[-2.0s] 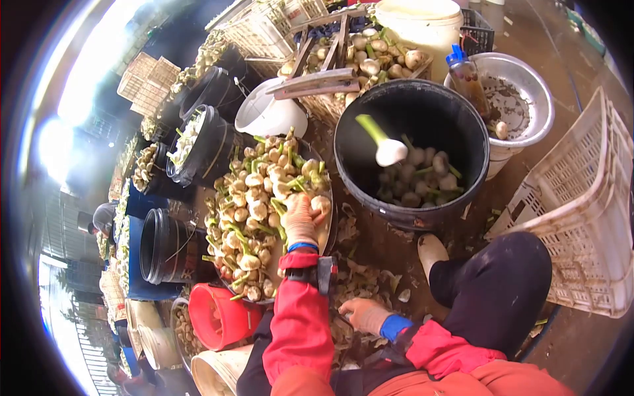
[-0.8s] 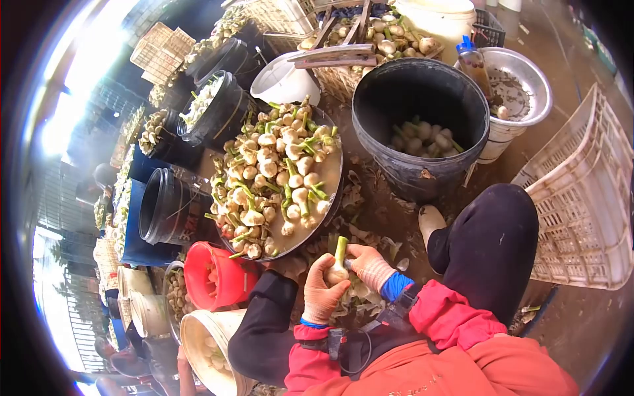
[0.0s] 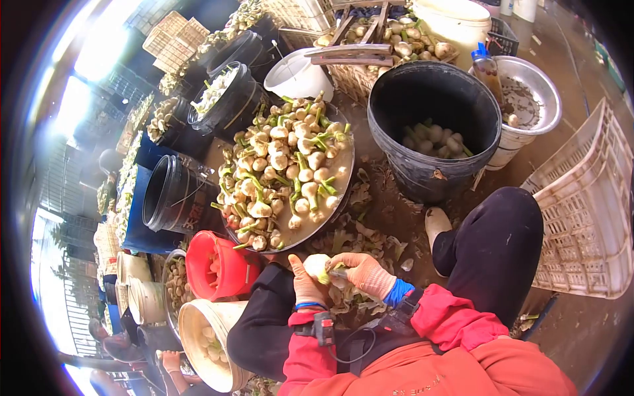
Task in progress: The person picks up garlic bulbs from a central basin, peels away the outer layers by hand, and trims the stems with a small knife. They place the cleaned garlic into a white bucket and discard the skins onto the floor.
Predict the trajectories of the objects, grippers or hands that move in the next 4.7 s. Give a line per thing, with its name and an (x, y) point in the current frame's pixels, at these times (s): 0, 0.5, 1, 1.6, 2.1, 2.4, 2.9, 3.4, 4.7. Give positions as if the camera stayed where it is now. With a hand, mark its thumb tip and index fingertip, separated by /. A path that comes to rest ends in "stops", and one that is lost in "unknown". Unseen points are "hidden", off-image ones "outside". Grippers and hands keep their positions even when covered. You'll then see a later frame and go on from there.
small knife: (338, 273) (346, 275) (402, 223) (393, 220) (360, 252) (350, 257) (350, 257) (354, 255) (350, 261)
garlic bulb with green stem: (317, 265) (391, 212) (391, 212) (370, 219) (346, 261) (336, 266) (328, 262) (332, 272) (337, 267)
left hand: (291, 260)/(318, 256) (313, 262)/(317, 262) (386, 223)/(381, 209) (370, 226)/(369, 214) (343, 263)/(338, 249) (311, 260)/(344, 256) (312, 260)/(330, 254) (314, 264)/(322, 257) (333, 271)/(326, 267)
right hand: (335, 273)/(328, 265) (352, 284)/(348, 276) (400, 222)/(403, 210) (391, 219)/(393, 205) (356, 249)/(349, 234) (348, 256)/(341, 243) (350, 258)/(341, 245) (349, 253)/(345, 244) (352, 257)/(346, 243)

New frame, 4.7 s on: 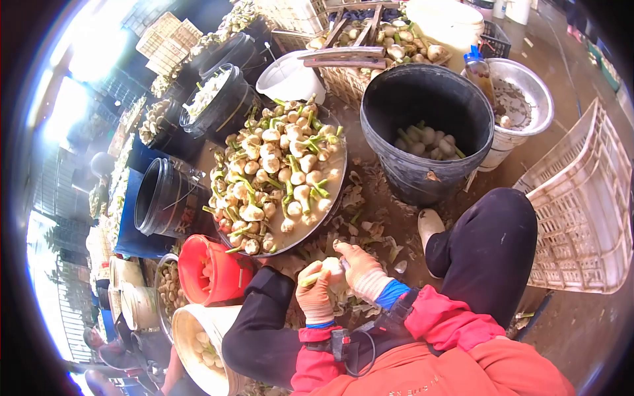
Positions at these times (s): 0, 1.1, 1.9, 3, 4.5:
small knife: (344, 263) hidden (331, 287) (343, 249) (342, 263)
garlic bulb with green stem: (332, 269) (287, 280) (181, 318) hidden hidden
large garlic bulb with green stem: (253, 213) (253, 213) (253, 213) (334, 266) (320, 272)
left hand: (327, 273)/(320, 270) (272, 284)/(283, 267) (189, 333)/(191, 300) (352, 269)/(331, 246) (294, 271)/(314, 263)
right hand: (346, 260)/(340, 245) (358, 283)/(348, 271) (329, 289)/(328, 286) (340, 249)/(334, 232) (342, 265)/(331, 250)

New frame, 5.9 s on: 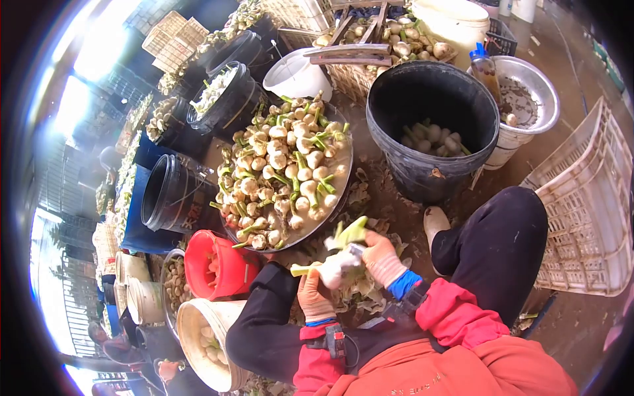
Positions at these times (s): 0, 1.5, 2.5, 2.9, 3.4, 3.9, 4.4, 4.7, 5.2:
small knife: (356, 249) (367, 251) (351, 252) (343, 246) (349, 251) (355, 255) (356, 255) (347, 254) (343, 262)
large garlic bulb with green stem: (332, 272) (356, 283) hidden hidden hidden hidden hidden hidden hidden
garlic bulb with short green stem: hidden hidden (310, 189) (329, 242) (341, 264) (342, 265) (339, 266) (330, 268) (330, 269)
left hand: (312, 271)/(318, 264) (339, 263)/(357, 253) (312, 200)/(305, 197) (327, 249)/(316, 229) (353, 267)/(336, 248) (353, 272)/(334, 250) (345, 268)/(327, 248) (310, 259)/(318, 250) (308, 267)/(322, 252)
right hand: (351, 250)/(348, 239) (367, 248)/(361, 244) (358, 262)/(350, 254) (338, 244)/(335, 226) (345, 251)/(342, 236) (349, 254)/(342, 242) (351, 254)/(344, 244) (340, 255)/(335, 245) (338, 259)/(334, 257)

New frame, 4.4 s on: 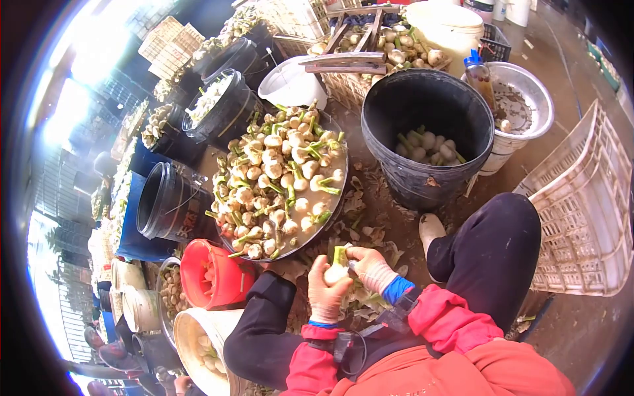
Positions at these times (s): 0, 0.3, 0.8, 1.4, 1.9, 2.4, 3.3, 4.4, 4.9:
small knife: (353, 264) (343, 264) (340, 272) (337, 273) (346, 272) (353, 270) (362, 239) (340, 269) (348, 265)
garlic bulb with short green stem: (336, 275) (326, 278) (327, 279) (321, 277) (325, 284) (317, 292) (308, 273) (319, 280) (332, 276)
left hand: (342, 277)/(323, 258) (307, 268)/(314, 259) (305, 276)/(318, 261) (309, 274)/(315, 264) (327, 275)/(315, 268) (295, 286)/(312, 271) (289, 282)/(298, 271) (294, 278)/(307, 273) (314, 282)/(309, 268)
right hand: (348, 263)/(340, 253) (337, 264)/(331, 254) (334, 269)/(330, 266) (333, 275)/(330, 269) (331, 297)/(327, 292) (352, 269)/(351, 255) (354, 239)/(349, 220) (341, 269)/(334, 256) (350, 263)/(339, 250)

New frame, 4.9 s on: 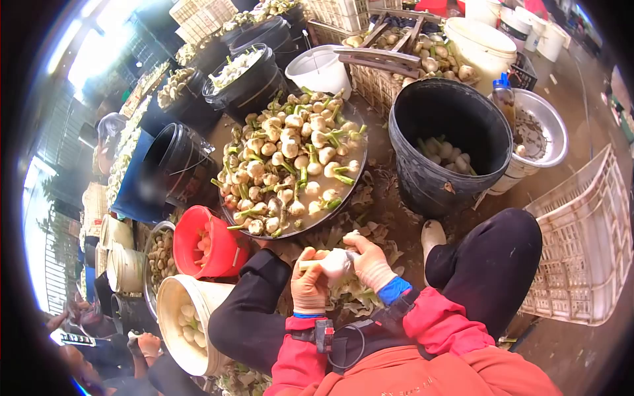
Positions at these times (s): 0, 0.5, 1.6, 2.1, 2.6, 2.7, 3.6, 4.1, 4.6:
small knife: (352, 255) (350, 272) (350, 249) (355, 253) (352, 250) (353, 250) (362, 246) (346, 260) (364, 244)
garlic bulb with short green stem: (335, 263) (194, 283) hidden hidden hidden hidden hidden hidden hidden
garlic bulb with green stem: (315, 207) (315, 207) (338, 257) (338, 261) (339, 258) (340, 257) (336, 264) (330, 263) (300, 258)
left hand: (318, 265)/(314, 251) (187, 306)/(193, 271) (350, 259)/(341, 239) (350, 265)/(327, 240) (344, 260)/(324, 238) (351, 263)/(322, 236) (330, 256)/(337, 252) (334, 263)/(322, 246) (288, 251)/(299, 251)
right hand: (354, 254)/(345, 239) (349, 266)/(346, 262) (348, 245)/(346, 230) (354, 250)/(350, 238) (346, 249)/(344, 241) (347, 249)/(345, 241) (360, 240)/(362, 228) (342, 259)/(339, 245) (356, 241)/(354, 227)

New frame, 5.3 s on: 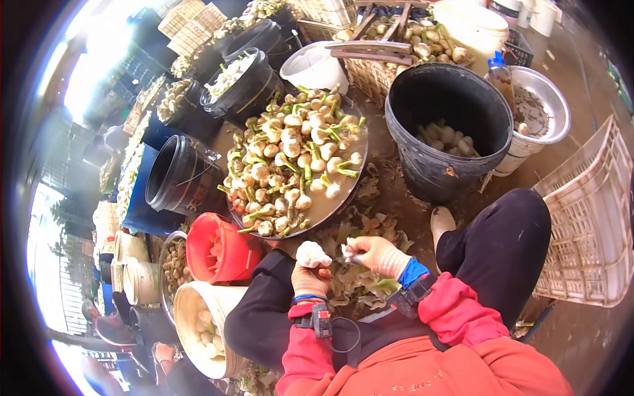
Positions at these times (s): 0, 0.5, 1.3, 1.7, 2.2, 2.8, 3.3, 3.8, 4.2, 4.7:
small knife: (352, 256) (350, 255) (358, 242) (359, 243) (361, 242) (349, 254) (354, 257) (376, 238) (352, 253) (359, 249)
garlic bulb with green stem: (311, 254) (210, 273) hidden hidden hidden hidden hidden hidden hidden hidden
garlic bulb with green stem: hidden hidden (319, 203) (354, 254) (340, 258) (333, 255) (333, 251) (348, 266) (343, 258) (335, 255)
left hand: (305, 251)/(309, 251) (206, 291)/(215, 268) (325, 208)/(313, 185) (364, 263)/(346, 236) (322, 247)/(335, 240) (312, 245)/(336, 240) (341, 257)/(329, 239) (342, 279)/(348, 239) (327, 249)/(333, 247) (319, 254)/(317, 241)
right hand: (352, 261)/(346, 255) (345, 253)/(342, 254) (357, 238)/(354, 230) (353, 240)/(350, 230) (356, 241)/(349, 232) (346, 253)/(344, 244) (347, 258)/(343, 253) (378, 236)/(374, 226) (353, 255)/(345, 242) (356, 252)/(355, 237)

